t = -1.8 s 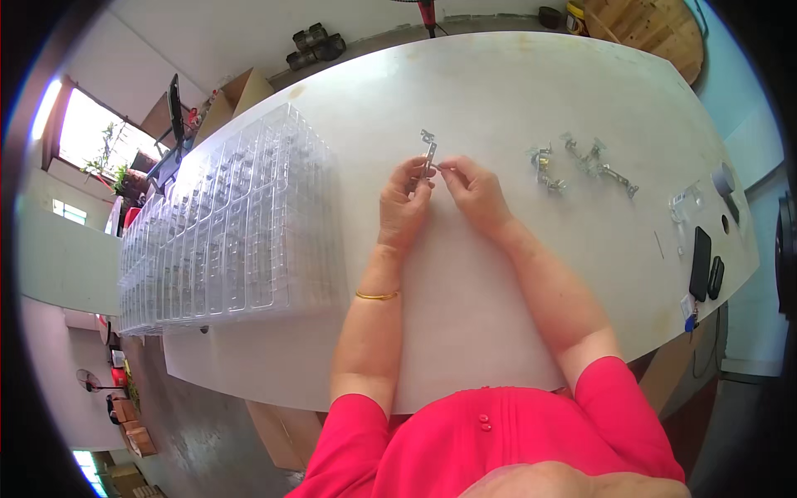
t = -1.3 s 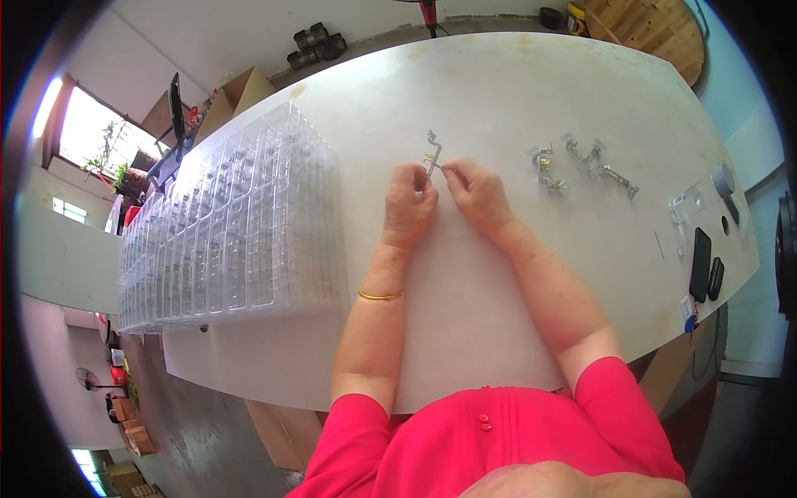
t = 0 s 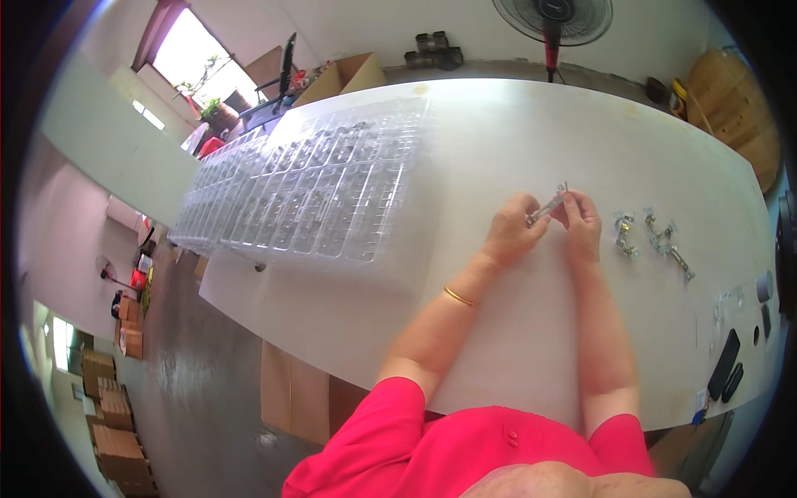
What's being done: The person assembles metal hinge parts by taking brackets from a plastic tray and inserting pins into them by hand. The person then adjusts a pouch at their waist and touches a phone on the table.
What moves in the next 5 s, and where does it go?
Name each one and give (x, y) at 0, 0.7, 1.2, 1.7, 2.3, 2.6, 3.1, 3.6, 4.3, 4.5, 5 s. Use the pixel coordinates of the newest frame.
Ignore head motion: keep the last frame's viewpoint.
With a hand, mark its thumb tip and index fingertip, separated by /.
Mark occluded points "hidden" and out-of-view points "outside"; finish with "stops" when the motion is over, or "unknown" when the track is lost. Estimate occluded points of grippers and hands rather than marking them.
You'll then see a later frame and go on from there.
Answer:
metal hinge bracket: (547, 208) (488, 185) (338, 188) (350, 190) hidden hidden hidden hidden hidden hidden hidden
thin metal pin: (567, 189) (562, 183) (553, 186) (550, 189) (549, 192) (508, 208) (495, 215) (500, 215) (548, 185) (554, 182) (533, 194)
metal hinge bracket: (623, 230) (623, 230) (623, 230) (623, 230) (623, 230) (623, 230) (623, 230) (627, 229) (555, 187) (525, 189) (509, 201)
left hand: (542, 216)/(534, 212) (479, 207)/(473, 196) (339, 189)/(331, 193) (349, 196)/(338, 201) (363, 188)/(348, 189) (529, 215)/(517, 213) (613, 231)/(591, 236) (615, 228)/(605, 236) (531, 199)/(546, 191) (513, 199)/(523, 196) (512, 204)/(511, 203)
right hand: (567, 194)/(562, 192) (564, 190)/(558, 188) (556, 193)/(551, 192) (552, 195)/(548, 194) (551, 199)/(546, 197) (521, 211)/(519, 207) (502, 232)/(508, 226) (504, 233)/(509, 225) (547, 194)/(542, 193) (556, 191)/(550, 190) (539, 203)/(537, 203)

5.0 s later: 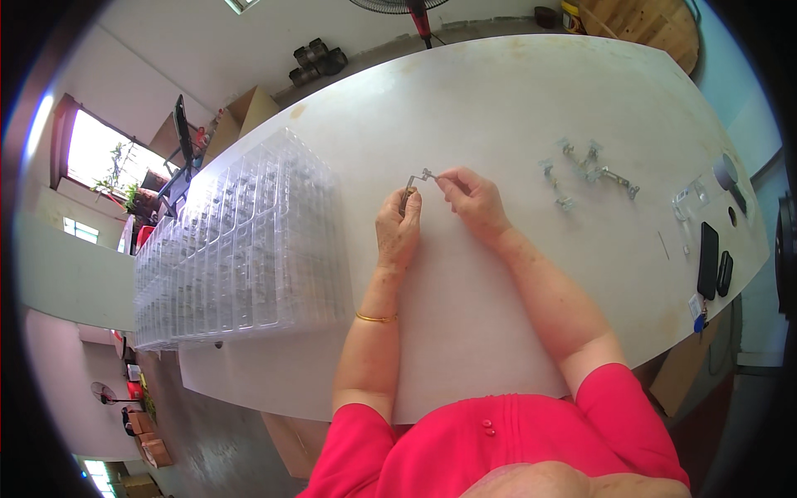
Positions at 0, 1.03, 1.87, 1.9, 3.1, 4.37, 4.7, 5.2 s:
thin metal pin: (432, 176) (429, 180) (432, 179) (431, 179) (441, 183) (449, 168) (445, 171) (421, 191)
metal hinge bracket: (407, 194) (419, 204) (406, 193) (405, 193) (424, 204) (424, 186) (398, 198) (408, 201)
left hand: (415, 193)/(416, 191) (425, 207)/(420, 195) (411, 197)/(417, 193) (411, 197)/(417, 193) (426, 209)/(424, 199) (407, 196)/(414, 179) (393, 192)/(404, 187) (404, 196)/(413, 204)
right hand: (441, 182)/(440, 183) (438, 186)/(438, 186) (441, 185)/(442, 185) (440, 185)/(442, 184) (445, 180)/(438, 188) (455, 167)/(450, 172) (447, 170)/(441, 175) (426, 191)/(425, 197)

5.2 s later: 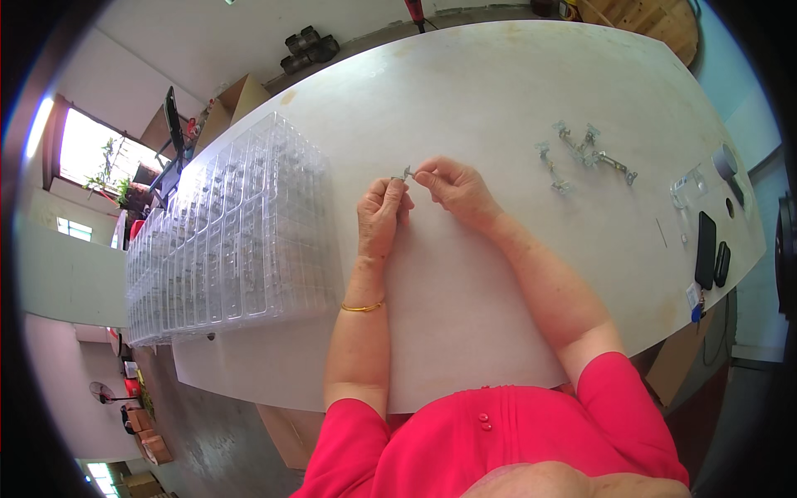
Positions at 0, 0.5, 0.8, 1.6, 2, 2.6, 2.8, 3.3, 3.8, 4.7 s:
thin metal pin: (413, 174) (412, 173) (415, 176) (416, 172) (414, 174) (419, 171) (418, 174) (432, 154) (420, 170) (442, 150)
metal hinge bracket: (400, 184) (401, 185) (409, 188) (401, 183) (411, 187) (417, 191) (409, 187) (422, 175) (412, 168) (437, 171)
left hand: (396, 180)/(405, 188) (405, 183)/(408, 192) (416, 187)/(414, 195) (393, 178)/(405, 189) (414, 187)/(414, 195) (425, 193)/(417, 197) (418, 190)/(409, 194) (413, 189)/(417, 187) (413, 184)/(406, 178) (427, 187)/(425, 181)
right hand: (418, 175)/(418, 180) (422, 178)/(420, 179) (422, 181)/(421, 179) (423, 176)/(425, 177) (431, 175)/(424, 176) (422, 175)/(418, 175) (424, 175)/(420, 177) (438, 157)/(431, 159) (430, 174)/(427, 171) (446, 155)/(440, 155)

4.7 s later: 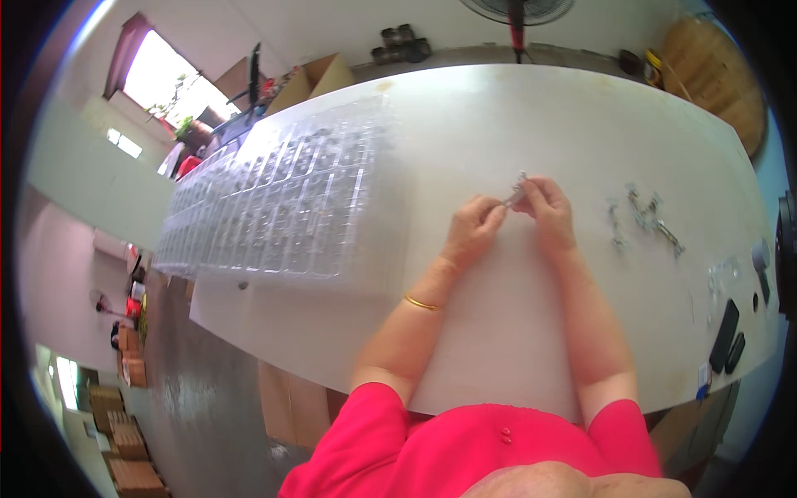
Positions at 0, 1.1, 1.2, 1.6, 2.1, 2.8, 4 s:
thin metal pin: (523, 179) (530, 171) (529, 170) (522, 173) (521, 178) (470, 199) hidden
metal hinge bracket: (513, 197) (449, 171) (377, 143) (319, 136) (334, 137) hidden hidden
metal hinge bracket: (615, 225) (615, 225) (615, 225) (615, 225) (615, 225) (615, 225) (524, 183)
left hand: (500, 209)/(499, 202) (433, 194)/(428, 189) (377, 163)/(374, 162) (319, 134)/(310, 143) (331, 138)/(320, 145) (581, 216)/(593, 204) (526, 176)/(523, 181)
right hand: (525, 185)/(520, 183) (533, 176)/(526, 177) (532, 176)/(525, 177) (525, 179)/(520, 180) (523, 183)/(518, 183) (481, 204)/(477, 196) (513, 185)/(507, 187)

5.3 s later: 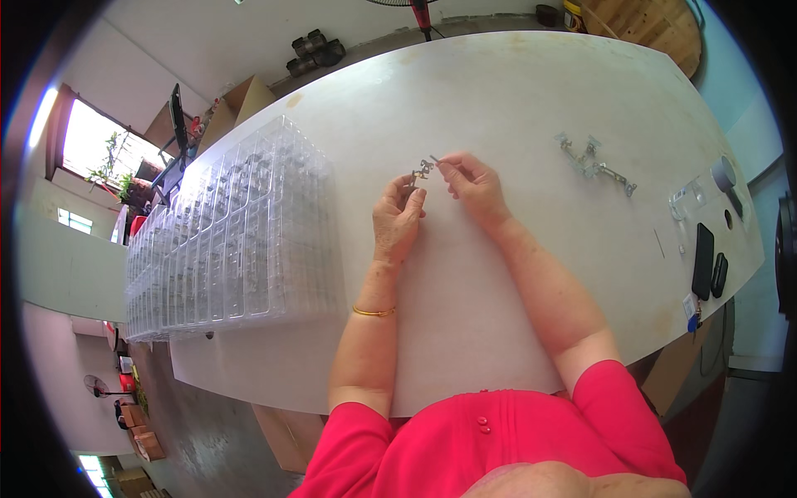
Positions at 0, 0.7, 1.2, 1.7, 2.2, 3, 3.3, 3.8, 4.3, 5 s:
thin metal pin: (435, 159) (432, 169) (428, 168) (433, 166) (429, 166) (427, 170) (429, 175) (443, 175) (436, 172) (443, 164)
metal hinge bracket: (412, 182) (410, 182) (417, 185) (425, 187) (407, 179) (415, 188) (419, 187) (434, 194) (418, 190) (412, 178)
left hand: (424, 190)/(415, 178) (416, 192)/(409, 174) (417, 194)/(414, 176) (425, 195)/(424, 177) (408, 188)/(407, 177) (418, 194)/(414, 177) (419, 196)/(417, 179) (433, 202)/(435, 185) (425, 194)/(421, 182) (399, 181)/(403, 163)

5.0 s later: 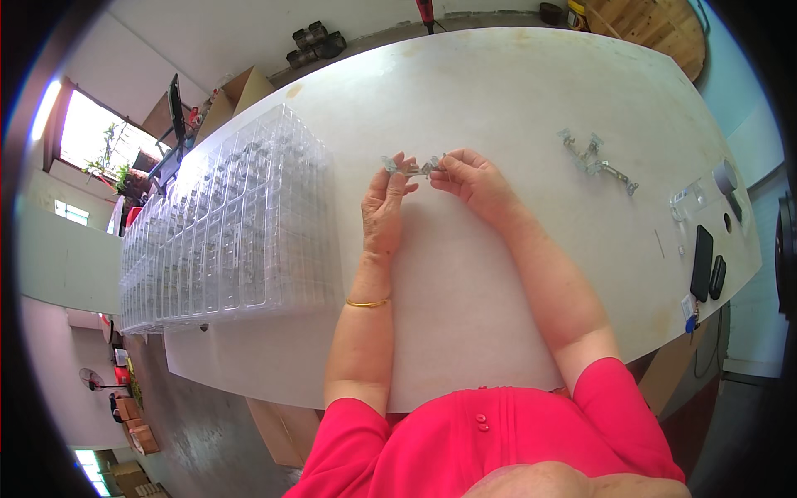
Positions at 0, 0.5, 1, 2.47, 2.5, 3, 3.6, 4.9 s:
thin metal pin: (443, 157) (420, 170) (419, 174) (423, 169) (423, 169) (424, 170) (429, 168) (448, 146)
metal hinge bracket: (412, 169) (402, 187) (402, 186) (404, 178) (404, 178) (408, 181) (433, 182) (439, 176)
left hand: (399, 173)/(403, 155) (399, 176)/(404, 174) (402, 178)/(401, 176) (402, 175)/(403, 173) (403, 175)/(404, 174) (406, 177)/(405, 173) (431, 182)/(430, 178) (434, 192)/(440, 172)
right hand: (447, 158)/(442, 162) (427, 172)/(425, 178) (424, 175)/(423, 179) (432, 175)/(431, 175) (432, 175)/(431, 175) (434, 175)/(432, 174) (453, 168)/(434, 172) (454, 151)/(447, 152)

